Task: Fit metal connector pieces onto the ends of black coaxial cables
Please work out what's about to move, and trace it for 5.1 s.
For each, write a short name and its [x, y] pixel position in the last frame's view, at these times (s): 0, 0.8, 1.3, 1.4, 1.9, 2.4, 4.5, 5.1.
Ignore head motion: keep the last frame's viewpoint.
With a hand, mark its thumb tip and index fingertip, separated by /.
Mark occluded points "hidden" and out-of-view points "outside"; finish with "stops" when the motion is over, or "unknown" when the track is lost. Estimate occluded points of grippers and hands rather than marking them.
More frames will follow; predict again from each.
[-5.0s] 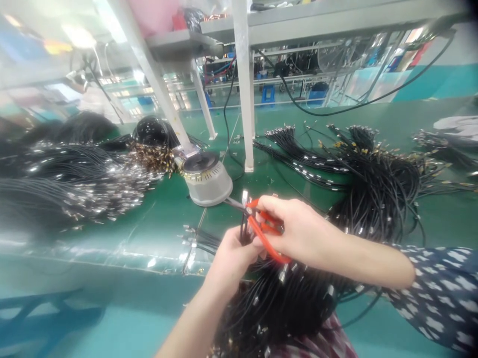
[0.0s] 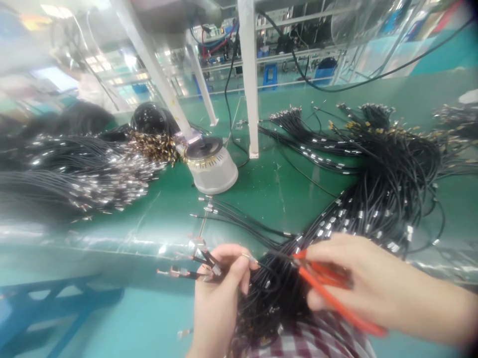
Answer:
red-handled scissors: [321, 281] [308, 282] [299, 205] [299, 196] [298, 189] stops
handful of black cables with metal connectors: [211, 271] [212, 274] [206, 264] [206, 260] [199, 244] [204, 250] [205, 253] [212, 259]
small yellow tape piece: hidden hidden hidden hidden hidden hidden [247, 212] [255, 232]
left hand: [247, 254]/[245, 256] [248, 257]/[245, 258] [239, 248]/[237, 254] [233, 244]/[234, 250] [223, 234]/[229, 242] [234, 243]/[241, 240] [239, 244]/[237, 236] [252, 245]/[248, 229]
right hand: [298, 297]/[328, 292] [288, 282]/[313, 287] [286, 212]/[304, 215] [294, 198]/[302, 196] [224, 239]/[235, 244] [220, 245]/[233, 238] [245, 207]/[251, 218] [252, 235]/[263, 238]

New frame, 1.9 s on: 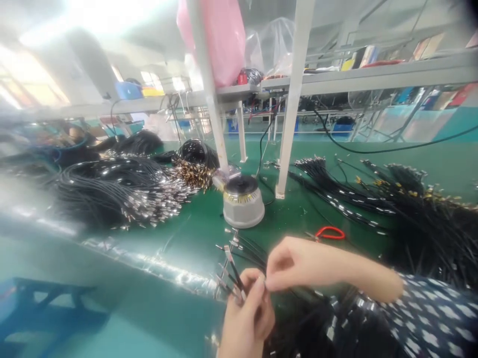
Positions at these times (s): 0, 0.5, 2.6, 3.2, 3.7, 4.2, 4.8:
handful of black cables with metal connectors: [237, 281] [244, 289] [241, 293] [250, 302] [249, 304] [251, 307] [246, 294]
small yellow tape piece: hidden hidden [286, 257] [295, 281] [292, 286] [293, 288] [288, 291]
left hand: [261, 276]/[264, 286] [276, 289]/[276, 287] [278, 291]/[270, 281] [292, 296]/[283, 275] [292, 302]/[286, 279] [295, 304]/[288, 278] [285, 286]/[282, 292]
right hand: [264, 282]/[272, 290] [265, 289]/[273, 283] [286, 252]/[288, 264] [294, 284]/[302, 291] [295, 287]/[302, 289] [297, 287]/[304, 292] [298, 285]/[299, 297]

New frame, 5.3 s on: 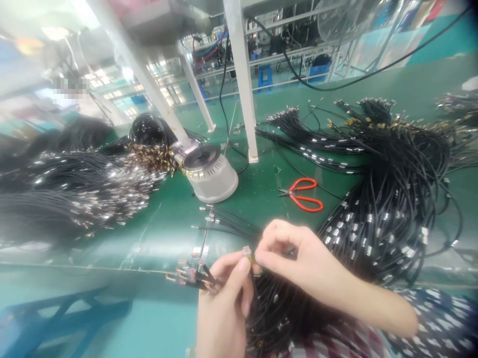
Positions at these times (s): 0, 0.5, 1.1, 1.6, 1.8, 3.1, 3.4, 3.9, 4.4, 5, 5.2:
handful of black cables with metal connectors: [207, 279] [210, 280] [210, 279] [209, 280] [212, 285] [205, 239] [212, 230] [235, 254] [210, 260] [217, 279] [219, 284]
small yellow tape piece: hidden hidden hidden hidden [242, 254] hidden hidden [286, 238] [276, 237] [275, 245] [276, 260]
left hand: [247, 258]/[248, 260] [262, 278]/[249, 277] [255, 267]/[253, 282] [256, 276]/[252, 284] [259, 288]/[258, 292] [225, 222]/[227, 232] [239, 225]/[242, 229] [259, 252]/[263, 257] [242, 252]/[250, 261] [262, 270]/[259, 268] [264, 273]/[263, 265]
right hand: [256, 258]/[262, 271] [258, 261]/[263, 272] [249, 262]/[260, 275] [242, 275]/[248, 268] [252, 287]/[253, 273] unknown

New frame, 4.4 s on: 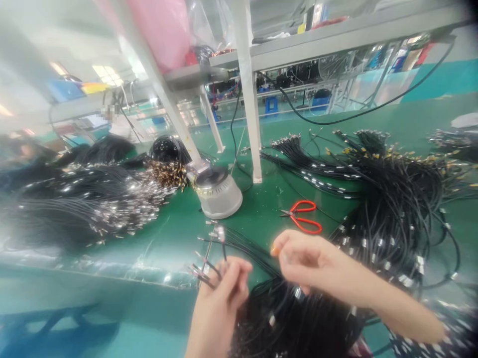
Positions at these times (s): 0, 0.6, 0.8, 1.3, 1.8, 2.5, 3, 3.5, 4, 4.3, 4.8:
handful of black cables with metal connectors: [216, 270] [220, 289] [221, 293] [223, 304] [222, 305] [218, 309] [209, 297] [212, 306] [216, 303] [215, 305] [215, 307]
small yellow tape piece: [274, 253] [273, 260] [273, 273] [268, 284] [266, 287] [261, 285] [248, 277] stops
left hand: [244, 264]/[251, 274] [261, 283]/[259, 282] [263, 287]/[262, 280] [263, 296]/[263, 274] [265, 296]/[264, 275] [261, 290]/[257, 276] [244, 273]/[246, 286] [250, 282]/[244, 269] [249, 282]/[239, 262] [250, 283]/[242, 264] [249, 286]/[241, 266]
right hand: [280, 270]/[291, 278] [278, 259]/[281, 253] [272, 277]/[278, 256] [270, 285]/[283, 260] [270, 285]/[282, 263] [266, 281]/[277, 264] [262, 262]/[264, 265] [251, 275]/[254, 282] [251, 282]/[259, 289] [248, 276]/[257, 286] [247, 278]/[258, 286]

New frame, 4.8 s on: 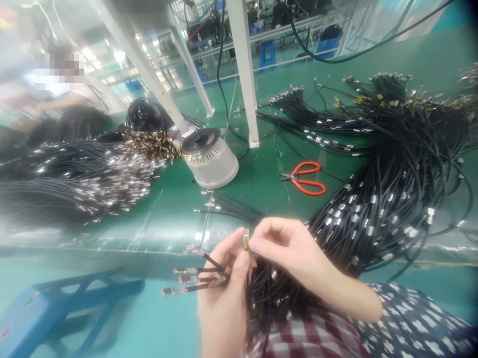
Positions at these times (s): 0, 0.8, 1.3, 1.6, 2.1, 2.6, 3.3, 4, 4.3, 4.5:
handful of black cables with metal connectors: [211, 275] [208, 271] [208, 268] [206, 265] [202, 265] [204, 269] [208, 239] [200, 214] [205, 228] [214, 235]
small yellow tape piece: [246, 243] [245, 244] [246, 241] [244, 242] [237, 242] [240, 244] [231, 233] hidden hidden hidden
left hand: [248, 252]/[238, 233] [244, 244]/[238, 236] [250, 247]/[244, 253] [244, 242]/[243, 261] [235, 239]/[244, 264] [247, 248]/[245, 259] [232, 234]/[240, 253] [225, 217]/[228, 211] [231, 225]/[234, 230] [246, 234]/[245, 232]
right hand: [245, 245]/[258, 251] [243, 246]/[256, 251] [247, 244]/[254, 250] [248, 239]/[249, 250] [235, 236]/[245, 251] [241, 238]/[248, 246] [230, 218]/[224, 230] unknown

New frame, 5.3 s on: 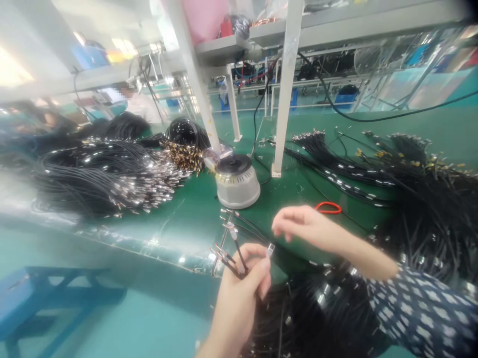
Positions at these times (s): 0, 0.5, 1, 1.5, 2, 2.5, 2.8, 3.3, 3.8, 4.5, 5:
red-handled scissors: [326, 210] [324, 223] [372, 280] [372, 295] [376, 307] [372, 308] [374, 313] [331, 222] [339, 221] stops
handful of black cables with metal connectors: [238, 261] [253, 272] [270, 293] [272, 315] [273, 328] [269, 332] [272, 339] [233, 278] [218, 280] [219, 280] [230, 276]
left hand: [271, 256]/[269, 257] [292, 271]/[294, 274] [299, 287]/[304, 295] [305, 302]/[308, 309] [305, 310]/[314, 321] [303, 314]/[311, 324] [307, 314]/[314, 327] [266, 272]/[269, 279] [245, 266]/[250, 265] [249, 269]/[251, 272] [266, 267]/[265, 265]
right hand: [282, 223]/[279, 230] [329, 225]/[324, 223] [347, 297]/[348, 285] [355, 320]/[382, 303] [361, 332]/[395, 314] [355, 325]/[390, 313] [353, 329]/[389, 315] [325, 219]/[326, 219] [226, 185]/[227, 186] [219, 151]/[211, 157] [278, 251]/[284, 286]

